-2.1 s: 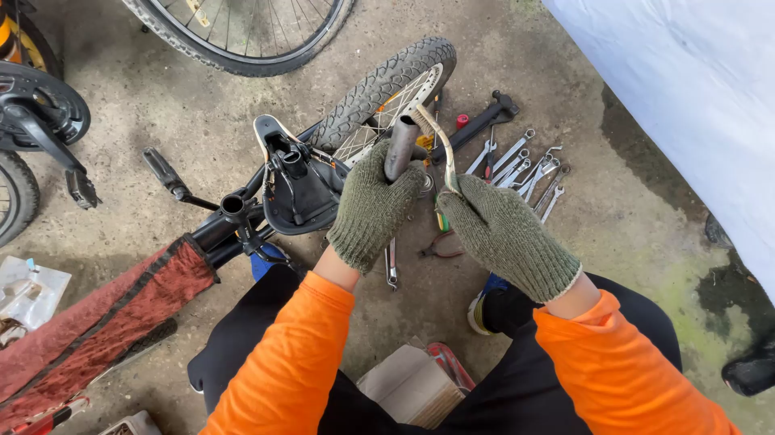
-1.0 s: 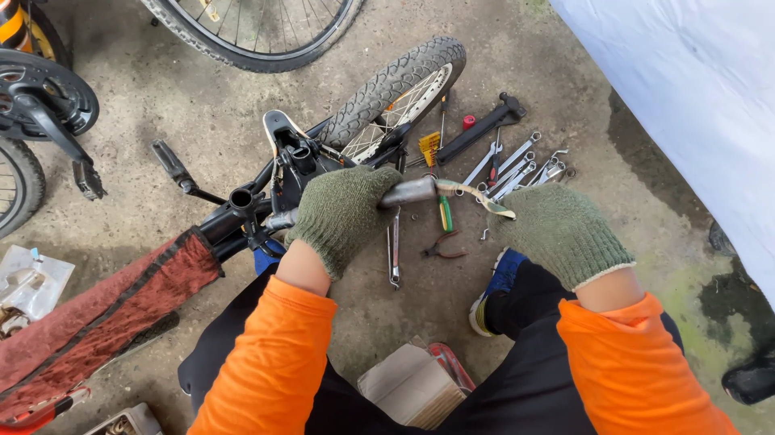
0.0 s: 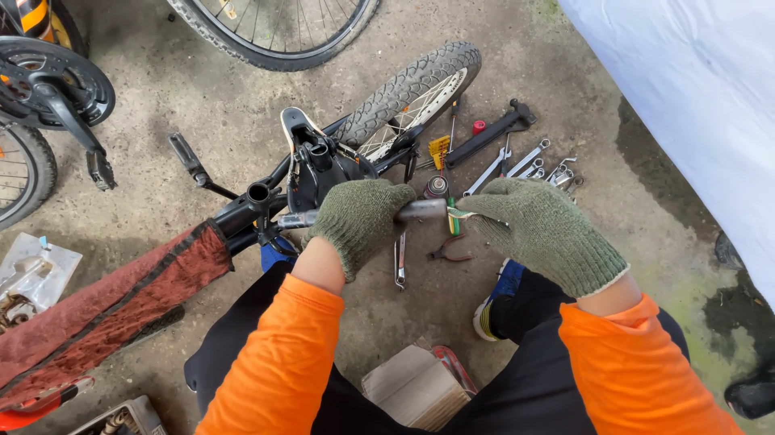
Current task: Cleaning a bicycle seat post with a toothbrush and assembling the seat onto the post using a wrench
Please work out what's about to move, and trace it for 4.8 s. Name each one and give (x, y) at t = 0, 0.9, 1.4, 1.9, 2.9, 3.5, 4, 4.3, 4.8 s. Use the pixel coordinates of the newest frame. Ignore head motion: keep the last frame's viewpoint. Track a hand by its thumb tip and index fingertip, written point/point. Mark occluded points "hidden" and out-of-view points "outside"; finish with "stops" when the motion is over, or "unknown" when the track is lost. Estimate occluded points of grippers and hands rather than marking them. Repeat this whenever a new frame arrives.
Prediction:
gray metal seat post: (401, 210) (414, 203) (450, 189) (429, 202) (422, 205) (423, 200) (418, 195) (422, 201) (416, 197)
white and green toothbrush: (465, 215) (496, 188) (525, 168) (499, 181) (511, 188) (521, 186) (545, 177) (525, 186) (549, 179)
left hand: (409, 204)/(402, 204) (414, 209)/(425, 188) (457, 197)/(474, 168) (440, 214)/(448, 184) (427, 213)/(434, 190) (430, 212)/(435, 190) (424, 207)/(434, 182) (431, 210)/(433, 191) (424, 209)/(431, 183)
right hand: (475, 222)/(462, 208) (523, 160)/(512, 143) (485, 147)/(475, 147) (508, 136)/(496, 146) (591, 119)/(551, 133) (594, 121)/(560, 147) (647, 106)/(588, 134) (587, 123)/(546, 150) (650, 108)/(588, 129)

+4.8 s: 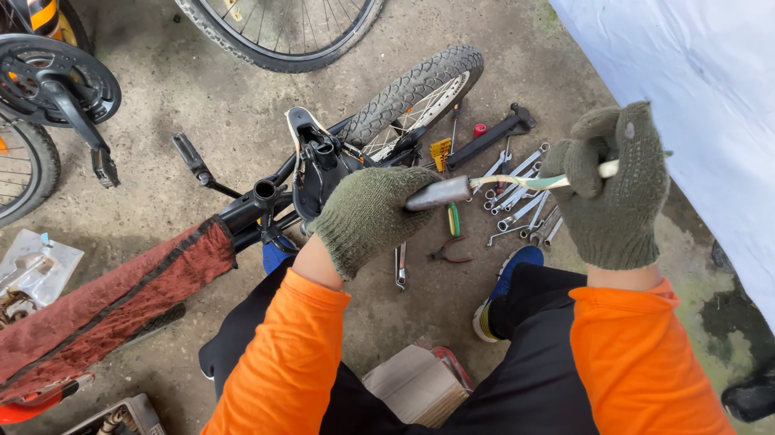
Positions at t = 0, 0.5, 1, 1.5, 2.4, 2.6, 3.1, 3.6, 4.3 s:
gray metal seat post: (415, 199) (420, 207) (419, 205) (413, 196) (415, 202) (405, 193) (392, 174) (382, 168) (390, 185)
white and green toothbrush: (547, 182) (531, 192) (518, 193) (548, 181) (523, 192) (533, 181) (503, 174) (491, 173) (498, 182)
left hand: (423, 211)/(430, 186) (428, 216)/(437, 187) (425, 214)/(436, 185) (420, 205)/(427, 181) (421, 212)/(431, 186) (409, 206)/(421, 172) (410, 184)/(402, 147) (392, 183)/(390, 138) (417, 205)/(408, 172)
right hand: (646, 115)/(585, 134) (598, 123)/(565, 156) (578, 132)/(539, 159) (626, 115)/(587, 149) (570, 132)/(549, 163) (600, 120)/(569, 148) (568, 147)/(534, 143) (541, 176)/(519, 159) (523, 200)/(500, 178)

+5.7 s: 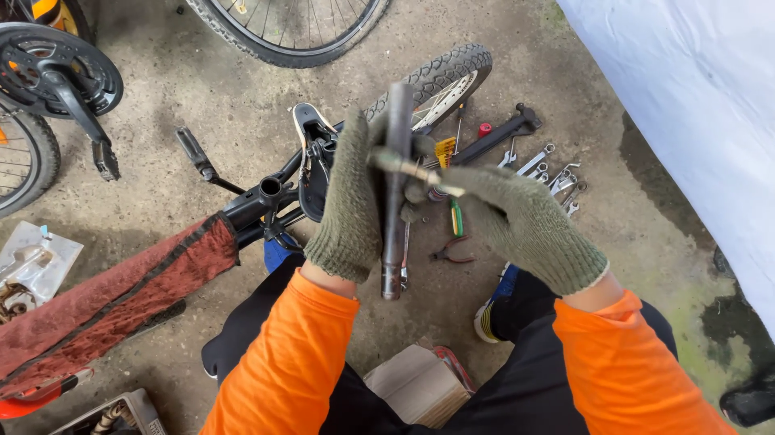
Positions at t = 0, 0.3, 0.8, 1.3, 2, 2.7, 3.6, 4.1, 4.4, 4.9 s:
gray metal seat post: (395, 193) (403, 202) (408, 197) (395, 198) (391, 200) (400, 205) (385, 198) (359, 188) (362, 187) (394, 202)
white and green toothbrush: (446, 186) (478, 145) (460, 166) (455, 176) (451, 180) (454, 157) (437, 195) (428, 244) (432, 216) (437, 176)
left hand: (348, 117)/(416, 108) (365, 124)/(416, 125) (396, 141)/(417, 116) (381, 137)/(419, 153) (375, 135)/(409, 150) (383, 139)/(419, 142) (351, 136)/(389, 145) (318, 128)/(357, 114) (329, 130)/(358, 116) (349, 140)/(390, 133)
right hand: (469, 210)/(443, 179) (495, 171)/(484, 138) (478, 193)/(467, 159) (496, 214)/(466, 176) (483, 213)/(461, 181) (484, 194)/(462, 158) (468, 221)/(450, 192) (461, 260)/(435, 240) (464, 240)/(443, 216) (455, 206)/(446, 177)

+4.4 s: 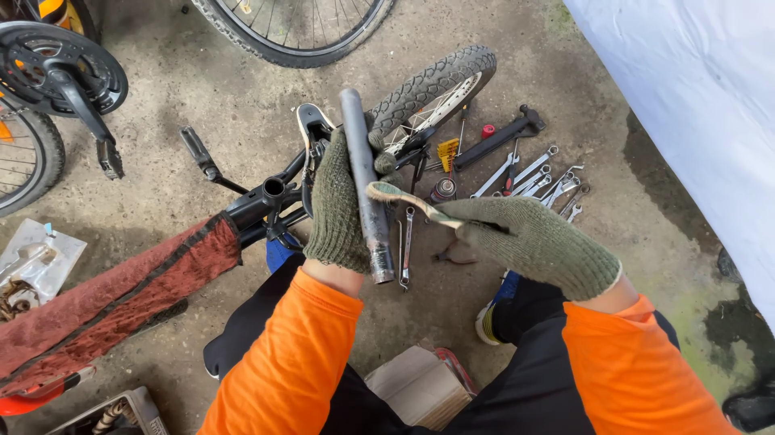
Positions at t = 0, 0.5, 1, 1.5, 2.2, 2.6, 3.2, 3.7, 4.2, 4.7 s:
gray metal seat post: (366, 186) (398, 201) (401, 197) (424, 162) (394, 226) (395, 220) (377, 217) (347, 195) (341, 193) (355, 201)
white and green toothbrush: (436, 215) (442, 176) (453, 186) (500, 140) (506, 234) (500, 232) (473, 248) (472, 236) (462, 239) (454, 251)
left hand: (334, 128)/(363, 115) (354, 139)/(394, 133) (381, 140)/(409, 145) (450, 181)/(433, 130) (406, 230)/(440, 205) (389, 228)/(422, 204) (399, 220)/(411, 217) (374, 204)/(381, 195) (374, 202)/(377, 192) (390, 214)/(393, 205)
right hand: (467, 240)/(447, 215) (458, 205)/(450, 177) (488, 214)/(473, 187) (522, 172)/(517, 142) (539, 247)/(522, 237) (530, 247)/(510, 238) (499, 258)/(481, 253) (502, 245)/(516, 264) (488, 254)/(496, 269) (471, 257)/(478, 273)

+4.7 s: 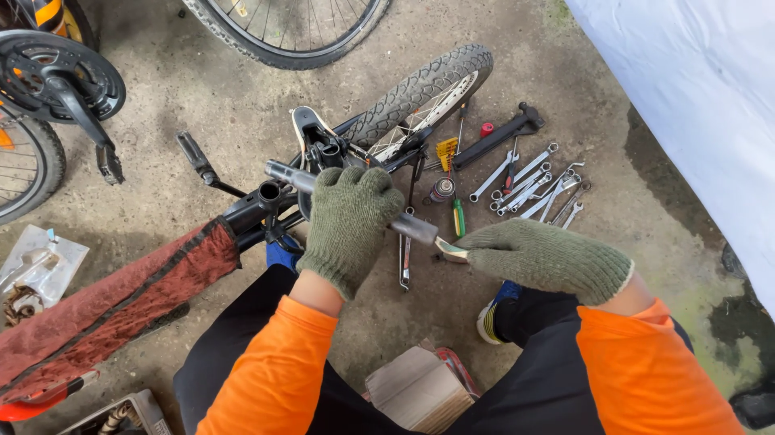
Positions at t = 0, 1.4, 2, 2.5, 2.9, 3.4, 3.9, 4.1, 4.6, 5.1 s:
gray metal seat post: (354, 202) (323, 179) (344, 191) (330, 180) (331, 177) (358, 182) (390, 137) (374, 151) (367, 156) (356, 156)
white and green toothbrush: (453, 251) (454, 237) (445, 248) (446, 241) (446, 241) (440, 183) (459, 165) (438, 185) (405, 210) (413, 215)
left hand: (390, 214)/(392, 205) (368, 185)/(367, 173) (380, 199)/(384, 191) (369, 190)/(366, 180) (370, 187)/(367, 177) (397, 173)/(399, 176) (394, 161)/(329, 114) (371, 145)/(375, 118) (339, 135)/(371, 109) (329, 130)/(362, 104)
right hand: (471, 257)/(478, 274) (485, 260)/(461, 255) (470, 266)/(479, 281) (470, 263)/(479, 278) (468, 264)/(482, 279) (427, 237)/(440, 204) (441, 211)/(443, 217) (423, 222)/(427, 223) (421, 236)/(417, 224) (430, 242)/(419, 210)

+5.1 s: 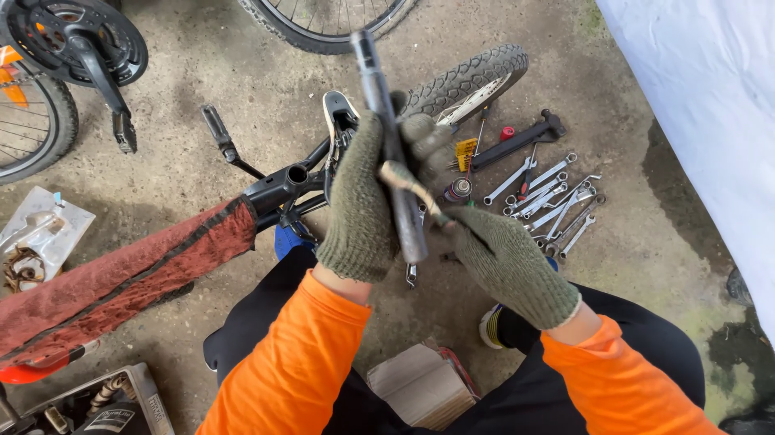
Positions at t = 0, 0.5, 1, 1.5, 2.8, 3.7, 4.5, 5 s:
gray metal seat post: (389, 146) (386, 149) (380, 155) (381, 156) (392, 153) (430, 175) (454, 180) (439, 152)
white and green toothbrush: (435, 211) (447, 219) (443, 230) (440, 227) (421, 208) (447, 180) (468, 169) (490, 153)
left hand: (366, 117)/(399, 93) (360, 113)/(407, 112) (351, 126)/(394, 105) (351, 131)/(393, 106) (365, 106)/(387, 116) (433, 193)/(423, 155) (452, 172)/(460, 151) (449, 181)/(435, 117)
right hand: (450, 240)/(441, 206) (466, 238)/(463, 222) (456, 250)/(445, 225) (451, 248)/(443, 224) (424, 247)/(412, 242) (446, 246)/(437, 218) (455, 221)/(451, 200) (497, 189)/(502, 185)

